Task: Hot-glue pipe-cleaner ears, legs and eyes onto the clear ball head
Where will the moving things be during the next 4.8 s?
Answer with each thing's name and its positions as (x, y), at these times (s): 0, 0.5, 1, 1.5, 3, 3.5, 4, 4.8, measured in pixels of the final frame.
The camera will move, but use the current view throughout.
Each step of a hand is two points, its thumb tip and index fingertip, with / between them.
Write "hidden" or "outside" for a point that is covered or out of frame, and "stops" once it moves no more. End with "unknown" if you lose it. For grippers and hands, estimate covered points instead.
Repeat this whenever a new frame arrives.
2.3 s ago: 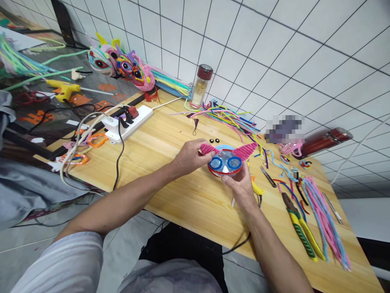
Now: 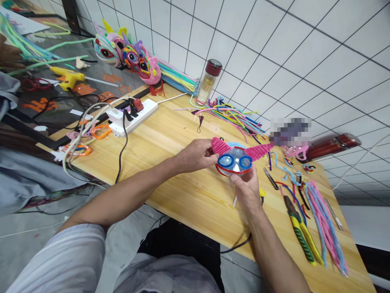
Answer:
left hand: (218, 156)/(217, 157) (218, 157)/(219, 156) (217, 155)/(222, 140) (218, 154)/(229, 150) (213, 155)/(230, 149) (218, 156)/(228, 151) (219, 156)/(230, 153) (217, 157)/(233, 150)

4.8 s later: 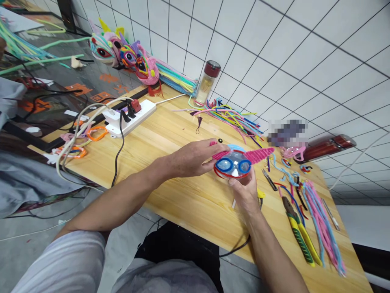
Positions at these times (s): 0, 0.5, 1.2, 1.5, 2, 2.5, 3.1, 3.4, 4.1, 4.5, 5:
clear ball head with pink ears and blue eye rings: (233, 163) (242, 161) (241, 162) (231, 159) (233, 162) (227, 167) (223, 168) (222, 169) stops
left hand: (216, 160)/(232, 152) (219, 153)/(225, 130) (232, 180)/(233, 142) (235, 178)/(227, 140) (234, 178)/(229, 143) (228, 180)/(222, 154) (219, 165)/(229, 159) (220, 169)/(229, 163) (221, 174)/(229, 166) stops
right hand: (228, 178)/(238, 159) (239, 177)/(245, 161) (241, 182)/(241, 161) (236, 178)/(234, 162) (251, 178)/(262, 163) (237, 176)/(246, 162) (229, 174)/(233, 166) (227, 174)/(231, 167) stops

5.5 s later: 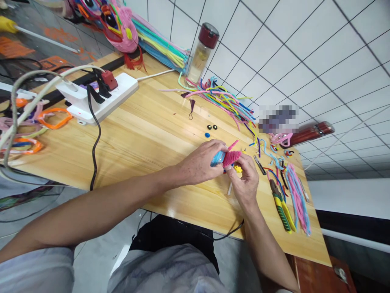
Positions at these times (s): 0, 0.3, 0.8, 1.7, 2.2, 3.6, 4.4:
left hand: (220, 164)/(229, 155) (222, 164)/(230, 156) (227, 164)/(233, 154) (224, 166)/(230, 154) (227, 167)/(229, 154) (212, 166)/(228, 151) (228, 164)/(226, 150)
right hand: (226, 164)/(228, 157) (226, 164)/(228, 156) (224, 164)/(227, 154) (227, 169)/(229, 152) (228, 168)/(229, 152) (234, 164)/(226, 156) (230, 163)/(229, 157)

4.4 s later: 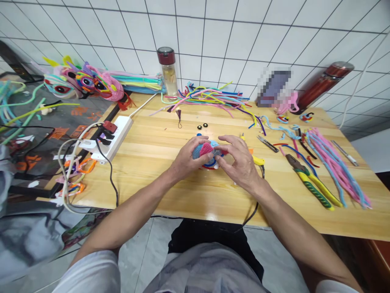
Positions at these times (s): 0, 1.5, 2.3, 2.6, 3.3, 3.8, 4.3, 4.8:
clear ball head with pink ears and blue eye rings: (207, 155) (210, 146) (211, 146) (210, 149) (207, 145) (213, 153) (213, 161) (198, 142)
left hand: (213, 156)/(211, 144) (217, 163)/(208, 133) (219, 165)/(207, 131) (215, 163)/(202, 134) (214, 155)/(203, 131) (220, 164)/(213, 141) (221, 175)/(213, 152) (210, 153)/(193, 133)
right hand: (216, 155)/(214, 149) (216, 160)/(223, 139) (217, 160)/(224, 141) (216, 162)/(223, 143) (259, 140)/(259, 127) (279, 164)/(276, 160) (337, 181)/(334, 177) (309, 173)/(300, 168)

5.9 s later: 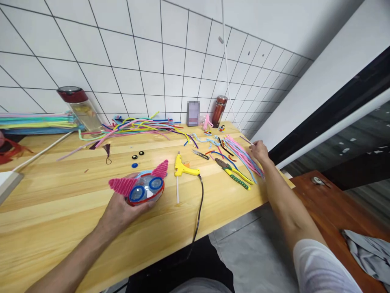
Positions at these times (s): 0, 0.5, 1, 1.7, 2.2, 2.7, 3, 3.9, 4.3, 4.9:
metal tweezers: (247, 140) (193, 142) (188, 153) (169, 174) (164, 178) (165, 178) (165, 177) (161, 178) stops
left hand: (154, 197)/(144, 180) (154, 196)/(145, 177) (157, 200)/(145, 174) (155, 202)/(137, 177) (157, 206)/(133, 177) (157, 203)/(137, 176) (156, 202)/(138, 176) (153, 202)/(135, 176) stops
right hand: (250, 144)/(250, 142) (198, 150)/(195, 153) (189, 162)/(186, 162) (174, 178)/(169, 175) (174, 179)/(167, 175) (177, 177)/(169, 175) (175, 177)/(168, 175) (171, 178)/(167, 175) stops

